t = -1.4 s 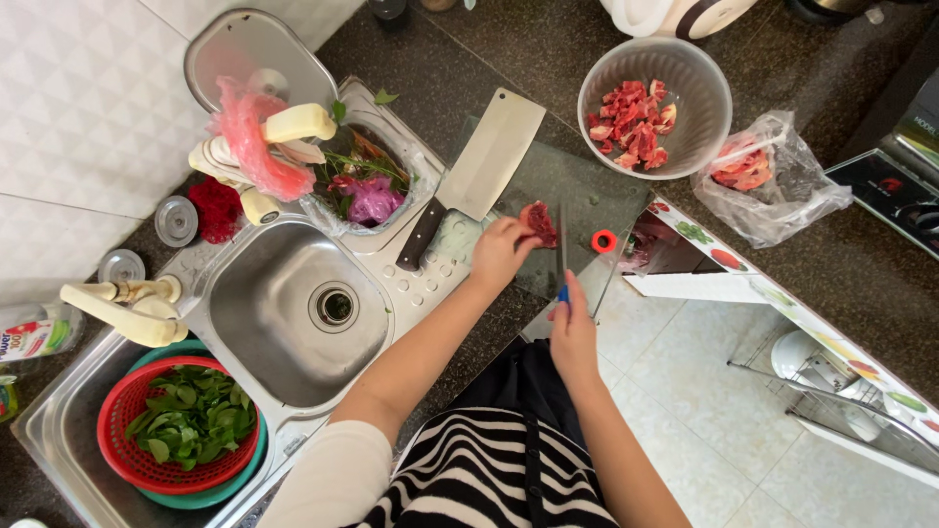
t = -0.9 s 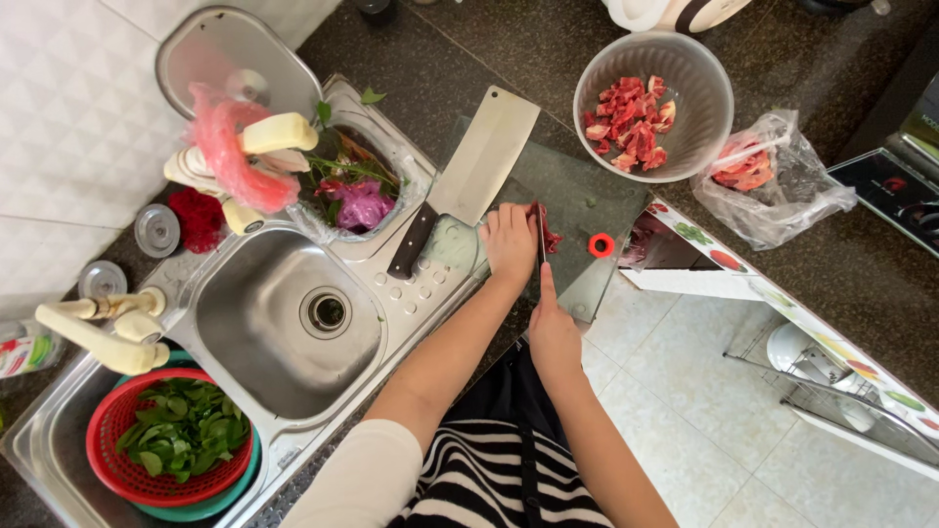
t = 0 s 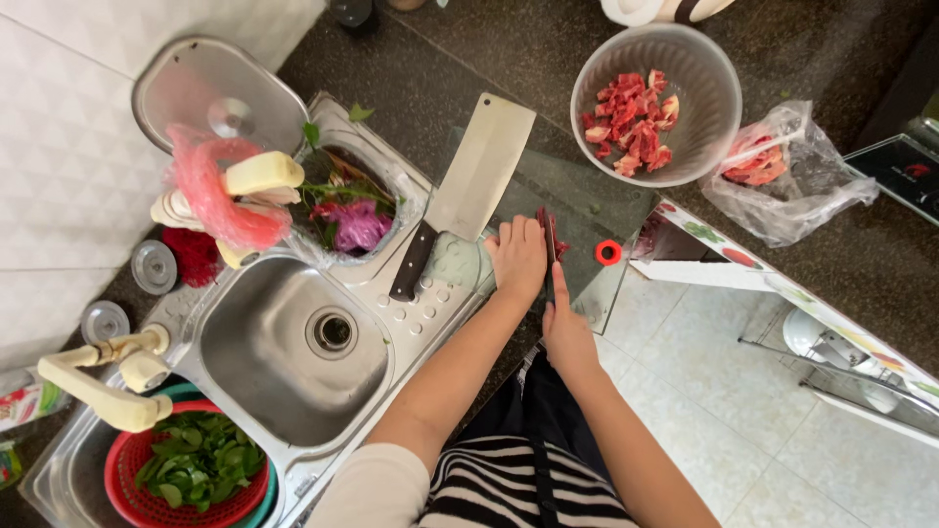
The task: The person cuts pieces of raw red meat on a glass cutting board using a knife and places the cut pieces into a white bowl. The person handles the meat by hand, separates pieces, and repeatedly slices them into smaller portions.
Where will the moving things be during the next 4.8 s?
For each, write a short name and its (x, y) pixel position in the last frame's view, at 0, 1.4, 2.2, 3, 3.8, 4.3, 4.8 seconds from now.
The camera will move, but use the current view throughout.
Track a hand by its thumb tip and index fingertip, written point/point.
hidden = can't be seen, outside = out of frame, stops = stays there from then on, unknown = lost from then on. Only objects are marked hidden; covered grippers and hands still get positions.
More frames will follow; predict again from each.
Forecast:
blue-handled kitchen knife: (553, 261) (557, 264) (560, 252) (558, 232) (555, 286) (555, 281) (559, 241)
right hand: (547, 307)/(565, 264) (549, 307)/(565, 255) (552, 294)/(573, 243) (559, 267)/(573, 216) (549, 335)/(567, 283) (548, 321)/(570, 269) (557, 271)/(573, 219)

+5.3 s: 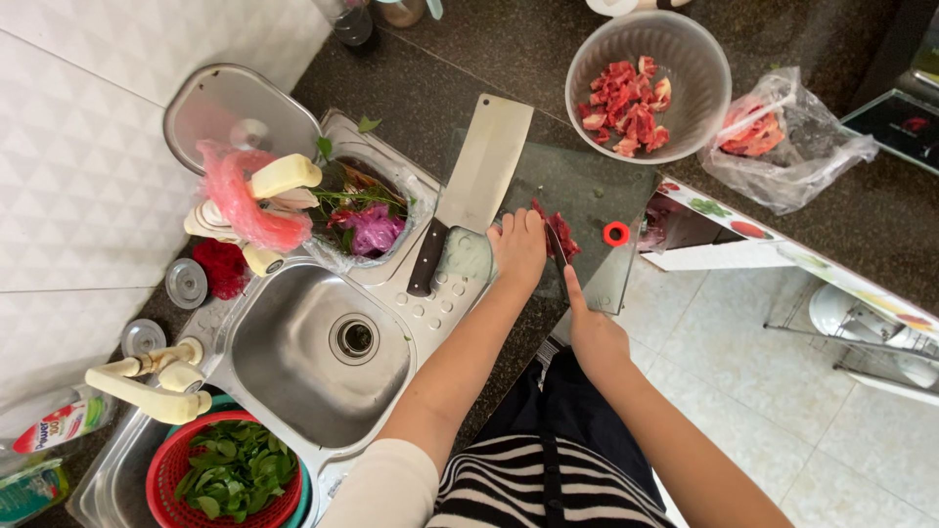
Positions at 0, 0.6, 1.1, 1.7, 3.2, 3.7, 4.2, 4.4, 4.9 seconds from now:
blue-handled kitchen knife: (563, 271) (574, 227) (574, 251) (565, 229) (594, 288) (555, 281) (549, 252) (547, 245) (552, 241)
piece of raw red meat: (549, 233) (543, 228) (554, 225) (547, 246) (544, 247) (534, 241) (535, 249) (535, 245) (540, 234)
left hand: (539, 226)/(535, 225) (546, 241)/(536, 230) (557, 238)/(555, 223) (556, 250)/(547, 245) (546, 248)/(547, 226) (535, 242)/(532, 238) (535, 246)/(530, 244) (534, 239)/(529, 237) (538, 231)/(532, 231)
right hand: (583, 322)/(576, 268) (589, 275)/(586, 219) (581, 286)/(583, 246) (568, 257)/(574, 215) (599, 321)/(604, 285) (560, 316)/(563, 275) (547, 287)/(559, 243) stops

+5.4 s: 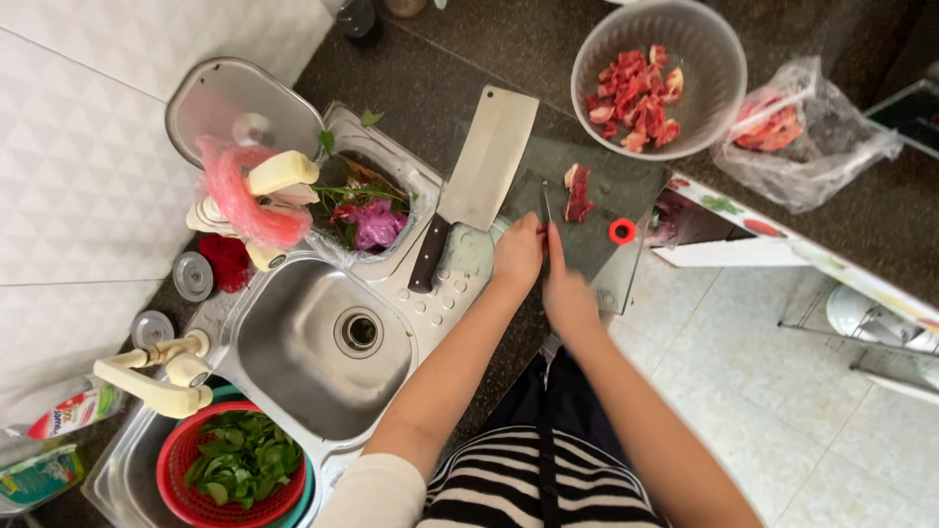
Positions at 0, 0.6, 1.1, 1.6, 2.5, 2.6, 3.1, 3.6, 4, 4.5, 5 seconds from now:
blue-handled kitchen knife: (552, 235) (555, 243) (551, 221) (548, 229) (551, 235) (559, 226) (569, 234) (603, 266) (609, 280) (613, 292) (569, 283)
piece of raw red meat: (543, 235) (548, 224) hidden hidden (539, 228) (541, 232) (542, 218) (545, 209) (542, 203) (564, 222) (537, 234)
left hand: (545, 230)/(536, 228) (543, 221)/(535, 218) (543, 225)/(537, 224) (539, 236)/(536, 234) (539, 237)/(532, 236) (541, 244)/(534, 245) (485, 250)/(482, 241) (541, 227)/(523, 226) (540, 216)/(533, 213) (563, 220)/(556, 219) (539, 235)/(529, 233)
right hand: (552, 279)/(559, 225) (552, 291)/(565, 237) (551, 255)/(558, 204) (552, 270)/(556, 216) (563, 270)/(561, 219) (567, 256)/(562, 207) (572, 256)/(576, 205) (591, 280)/(618, 230) (598, 298)/(624, 250) (600, 306)/(630, 261) (570, 313)/(578, 266)

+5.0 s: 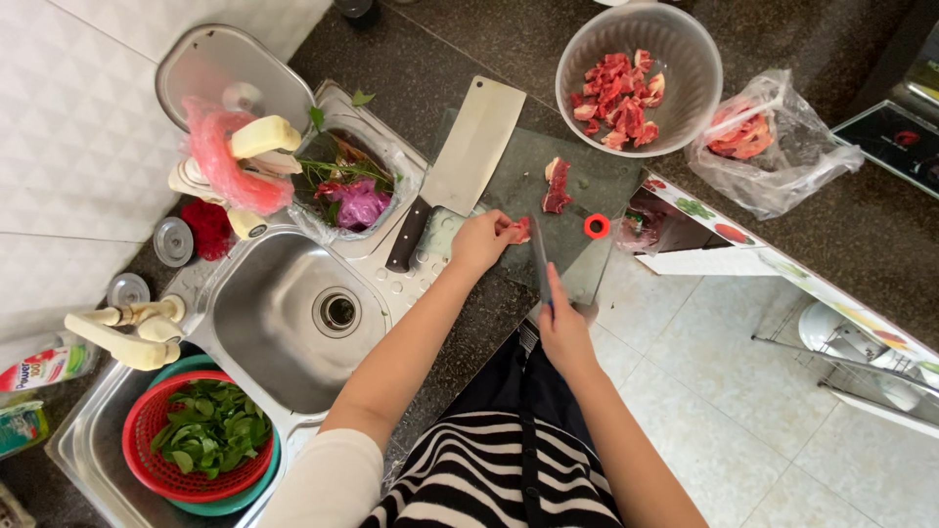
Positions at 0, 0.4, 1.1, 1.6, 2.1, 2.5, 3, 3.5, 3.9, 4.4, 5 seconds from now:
blue-handled kitchen knife: (544, 279) (528, 265) (534, 270) (536, 270) (543, 255) (568, 265) (548, 242) (514, 222) (535, 231) (545, 243) (538, 238)
piece of raw red meat: (516, 230) (522, 229) (525, 229) (530, 234) (524, 232) (520, 238) (495, 244) (487, 248) (508, 250) (524, 258) (519, 259)
left hand: (518, 231)/(509, 229) (510, 232)/(508, 230) (514, 235)/(511, 235) (519, 237)/(516, 236) (516, 233)/(516, 231) (511, 242)/(502, 239) (477, 232)/(480, 243) (466, 253)/(463, 245) (509, 266)/(505, 245) (513, 268)/(511, 261) (516, 268)/(510, 268)
right hand: (544, 308)/(554, 262) (532, 303)/(538, 258) (536, 313)/(542, 262) (540, 309)/(545, 255) (543, 277)/(553, 232) (562, 285)/(579, 238) (531, 259)/(595, 214) (501, 249)/(534, 190) (513, 252)/(565, 203) (522, 260)/(569, 212) (524, 255)/(554, 206)

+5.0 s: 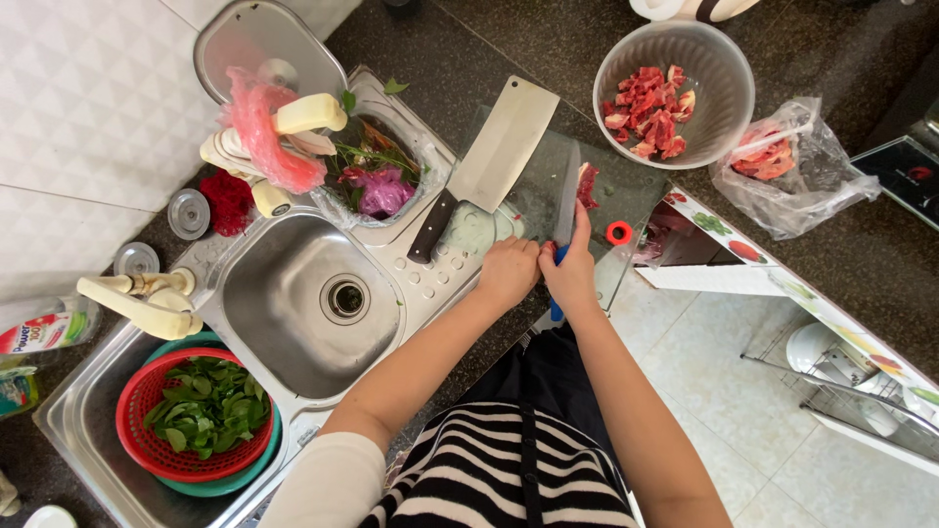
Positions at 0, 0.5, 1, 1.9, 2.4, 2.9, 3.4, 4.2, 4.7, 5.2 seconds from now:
blue-handled kitchen knife: (563, 232) (556, 230) (564, 215) (593, 131) (741, 61) (756, 64) (742, 116) (723, 147) (766, 186) (740, 244)
piece of raw red meat: (541, 251) (539, 252) (542, 255) (568, 204) (559, 175) (681, 95) (654, 115) (671, 163) (696, 125) hidden
left hand: (537, 260)/(531, 259) (536, 260)/(525, 266) (536, 259)/(526, 270) (556, 206)/(560, 225) (555, 160)/(566, 176) (681, 120)/(674, 87) (653, 124)/(639, 124) (658, 160)/(660, 151) (681, 134)/(690, 102) (603, 222)/(588, 200)
right hand: (547, 247)/(583, 202) (544, 246)/(569, 202) (554, 235)/(575, 190) (593, 175)/(605, 118) (719, 114)/(762, 38) (730, 113)/(773, 35) (735, 144)/(746, 112) (697, 174)/(715, 128) (733, 192)/(778, 166) (740, 240)/(733, 241)

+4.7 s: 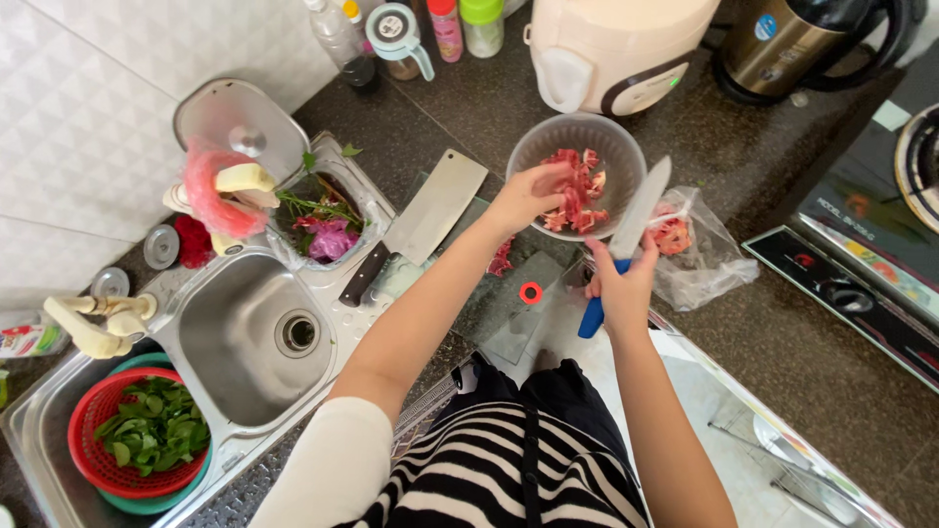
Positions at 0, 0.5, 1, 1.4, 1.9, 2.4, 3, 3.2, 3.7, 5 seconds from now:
blue-handled kitchen knife: (625, 246) (612, 295) (550, 315) (505, 316) (485, 302) (478, 254) (492, 279) (502, 268) (475, 297) (462, 293)
strip of raw red meat with fat: (500, 258) (506, 248) (494, 262) (473, 259) (477, 255) (476, 254) (479, 256) (467, 269) (459, 272) (459, 269)
left hand: (558, 197)/(566, 172) (513, 269)/(500, 248) (487, 259)/(494, 255) (468, 265)/(464, 253) (473, 259)/(468, 256) (472, 256)/(467, 255) (477, 264)/(468, 256) (469, 275)/(462, 271) (455, 270)/(454, 263) (458, 269)/(454, 267)
right hand: (594, 249)/(638, 230) (610, 292)/(610, 293) (543, 330)/(553, 309) (501, 332)/(510, 309) (481, 320)/(494, 324) (476, 268)/(494, 255) (491, 293)/(505, 298) (499, 280)/(515, 284) (471, 321)/(479, 310) (457, 314)/(474, 279)

